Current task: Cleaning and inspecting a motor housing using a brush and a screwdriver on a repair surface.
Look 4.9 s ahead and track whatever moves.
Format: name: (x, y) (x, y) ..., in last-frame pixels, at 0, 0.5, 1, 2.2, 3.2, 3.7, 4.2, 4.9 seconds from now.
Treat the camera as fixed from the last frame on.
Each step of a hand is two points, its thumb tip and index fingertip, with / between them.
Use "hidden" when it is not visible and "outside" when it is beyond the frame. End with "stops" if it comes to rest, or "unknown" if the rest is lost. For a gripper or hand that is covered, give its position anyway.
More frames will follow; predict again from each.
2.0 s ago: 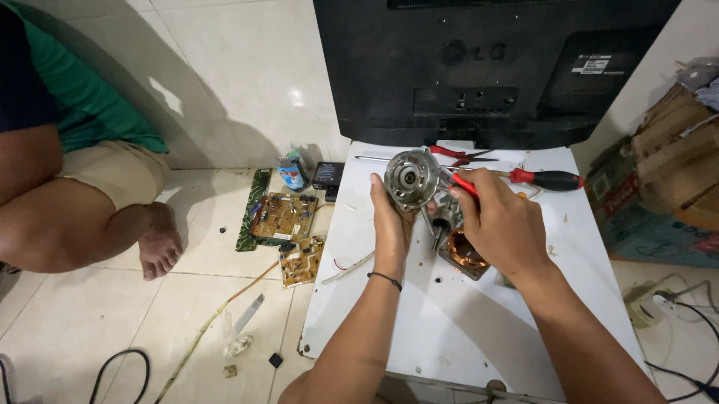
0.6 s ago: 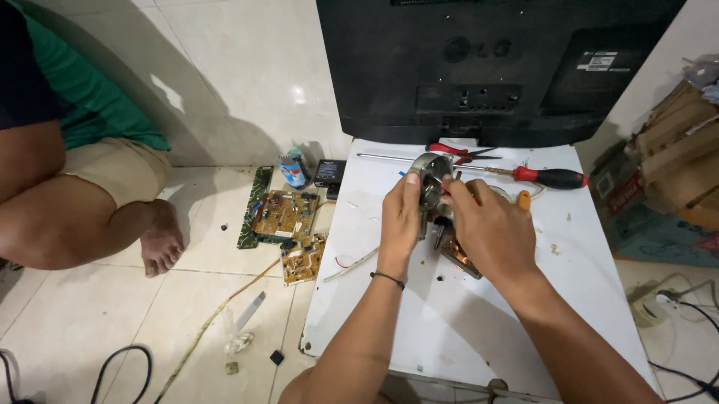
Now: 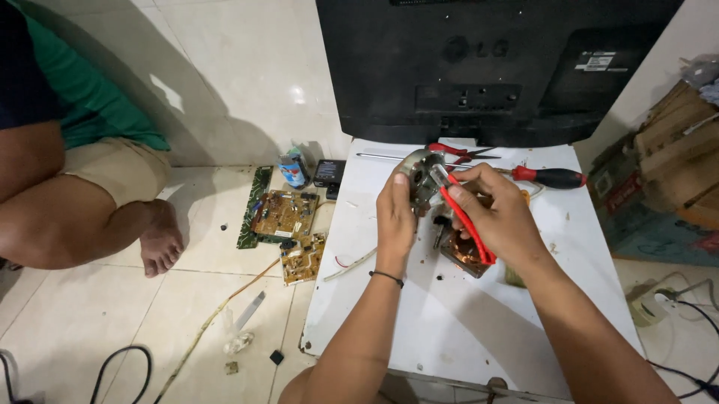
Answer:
silver round motor housing with mounting rod: (421, 178) (424, 190) (427, 190) (424, 177) (434, 186) (433, 191) (436, 187) (437, 185)
red utility knife: (463, 215) (459, 191) (449, 189) (457, 193) (461, 195) (458, 185) (450, 202) (456, 181)
left hand: (393, 176)/(417, 162) (392, 171)/(426, 194) (401, 170)/(426, 185) (396, 177)/(414, 154) (413, 179)/(438, 178) (405, 171)/(435, 183) (418, 175)/(434, 161) (415, 176)/(433, 158)
right hand: (453, 191)/(452, 182) (454, 196)/(457, 185) (453, 200)/(457, 193) (450, 196)/(455, 190) (457, 195)/(459, 191) (458, 192)/(464, 182) (452, 209)/(456, 204) (465, 200)/(467, 190)

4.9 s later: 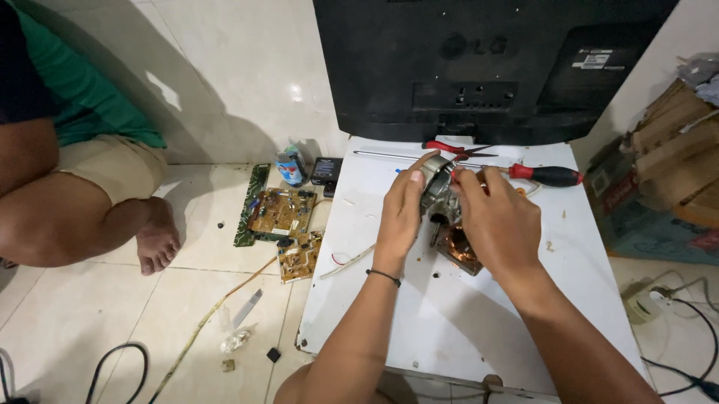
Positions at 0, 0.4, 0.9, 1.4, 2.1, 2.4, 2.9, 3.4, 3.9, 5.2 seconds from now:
red utility knife: (455, 176) (446, 213) (441, 217) (443, 206) (449, 198) (447, 212) (447, 197) (454, 189) stops
right hand: (463, 195)/(466, 185) (446, 206)/(446, 206) (439, 213)/(440, 210) (439, 210)/(443, 206) (444, 206)/(449, 201) (446, 209)/(447, 202) (450, 201)/(453, 196) (450, 202)/(457, 196) stops

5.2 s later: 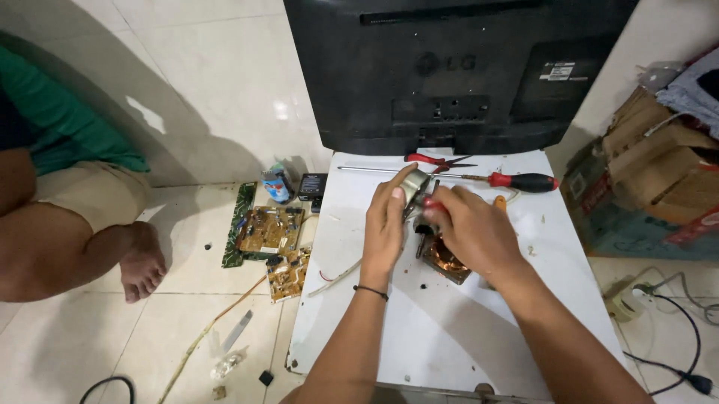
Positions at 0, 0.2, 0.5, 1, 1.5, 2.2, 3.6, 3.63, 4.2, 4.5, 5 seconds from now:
red utility knife: (434, 205) (429, 221) (435, 202) (432, 202) (433, 218) (431, 220) (471, 188) (471, 186) (436, 194) (458, 226) (450, 203)
left hand: (396, 187)/(414, 164) (394, 188)/(412, 165) (398, 188)/(416, 165) (397, 188)/(414, 166) (397, 187)/(416, 166) (396, 185)/(414, 167) (404, 190)/(387, 173) (402, 190)/(383, 173) (414, 192)/(403, 176) (419, 197)/(407, 177) (424, 198)/(407, 174)
right hand: (435, 214)/(436, 207) (430, 217)/(431, 215) (435, 216)/(434, 211) (429, 216)/(431, 215) (430, 219)/(434, 215) (433, 221)/(436, 216) (452, 187)/(453, 175) (457, 184)/(453, 176) (437, 202)/(437, 184) (436, 200)/(431, 193) (435, 204)/(434, 185)

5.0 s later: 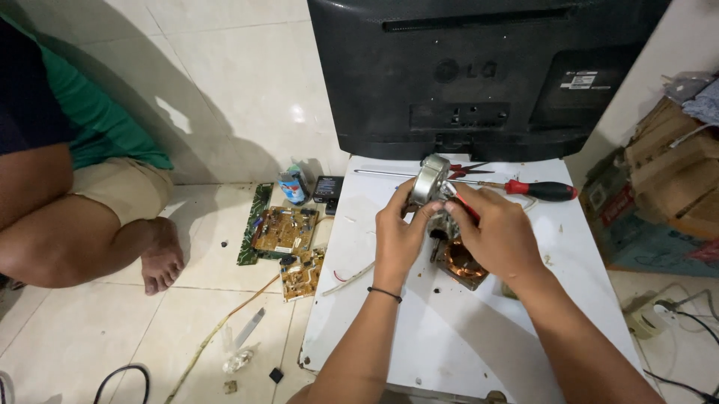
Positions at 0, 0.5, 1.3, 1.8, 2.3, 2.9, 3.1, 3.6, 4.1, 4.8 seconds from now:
silver round motor housing with mounting rod: (429, 183) (430, 182) (434, 190) (434, 187) (442, 190) (443, 191) (444, 188) (397, 203) (397, 212) (406, 194)
red utility knife: (466, 209) (461, 191) (463, 197) (474, 195) (470, 191) (469, 192) (493, 184) (531, 172) (547, 256) (555, 271)
orange-handled paintbrush: (509, 290) (509, 290) (509, 290) (509, 290) (509, 290) (509, 290) (509, 290) (509, 290) (509, 290) (506, 240)
left hand: (441, 203)/(425, 179) (431, 199)/(421, 176) (437, 204)/(430, 182) (434, 204)/(431, 182) (434, 206)/(438, 186) (435, 208)/(439, 188) (435, 207)/(436, 188) (418, 194)/(392, 201) (366, 194)/(378, 209) (379, 189)/(392, 200)
right hand: (452, 209)/(451, 190) (459, 198)/(464, 176) (455, 203)/(461, 180) (463, 197)/(468, 175) (464, 195)/(471, 175) (466, 196)/(472, 176) (482, 183)/(486, 168) (518, 178)/(528, 163) (548, 220)/(559, 212) (501, 237)/(528, 211)

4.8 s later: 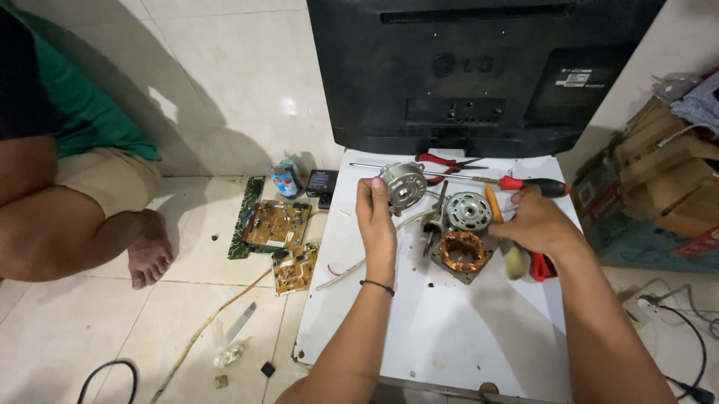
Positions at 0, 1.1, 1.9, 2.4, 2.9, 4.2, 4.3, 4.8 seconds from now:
silver round motor housing with mounting rod: (403, 186) (427, 191) (432, 194) (425, 189) (418, 189) (410, 192) (413, 197) (417, 196)
orange-handled paintbrush: (503, 232) (512, 168) (534, 177) (519, 186) (513, 183) (494, 202) (508, 184) (509, 184)
left hand: (376, 181)/(389, 192) (417, 185)/(423, 204) (426, 189)/(433, 201) (419, 186)/(429, 186) (415, 183)/(429, 182) (376, 180)/(398, 200) (377, 181)/(400, 202) (382, 180)/(403, 200)
right hand: (496, 230)/(522, 205) (502, 168)/(496, 160) (517, 174)/(518, 166) (496, 184)/(485, 182) (506, 180)/(495, 175) (477, 187)/(466, 186) (482, 180)/(468, 179) (487, 177)/(474, 173)

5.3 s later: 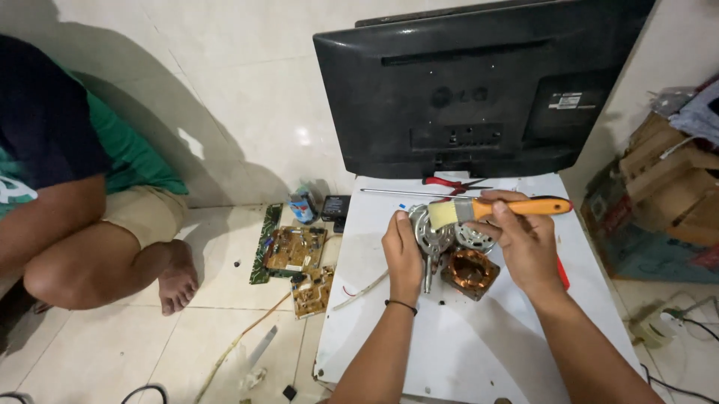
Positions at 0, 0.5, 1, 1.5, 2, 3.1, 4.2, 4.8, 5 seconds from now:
silver round motor housing with mounting rod: (429, 229) (427, 231) (416, 227) (420, 227) (421, 226) (417, 230) (413, 227) stops
orange-handled paintbrush: (499, 209) (496, 214) (482, 232) (477, 236) (490, 230) (482, 228) (476, 238) (494, 216) (490, 220)
left hand: (396, 213)/(416, 233) (396, 214)/(415, 230) (385, 215)/(405, 230) (390, 217)/(410, 229) (389, 215)/(409, 232) (392, 217)/(409, 239) (380, 218)/(401, 233) (377, 216)/(404, 227) (373, 215)/(399, 227)
right hand: (494, 204)/(484, 201) (488, 216)/(477, 217) (475, 226)/(467, 228) (476, 226)/(466, 228) (481, 224)/(471, 228) (474, 224)/(464, 222) (464, 230)/(457, 231) (480, 217)/(471, 215) (479, 218)/(471, 214)

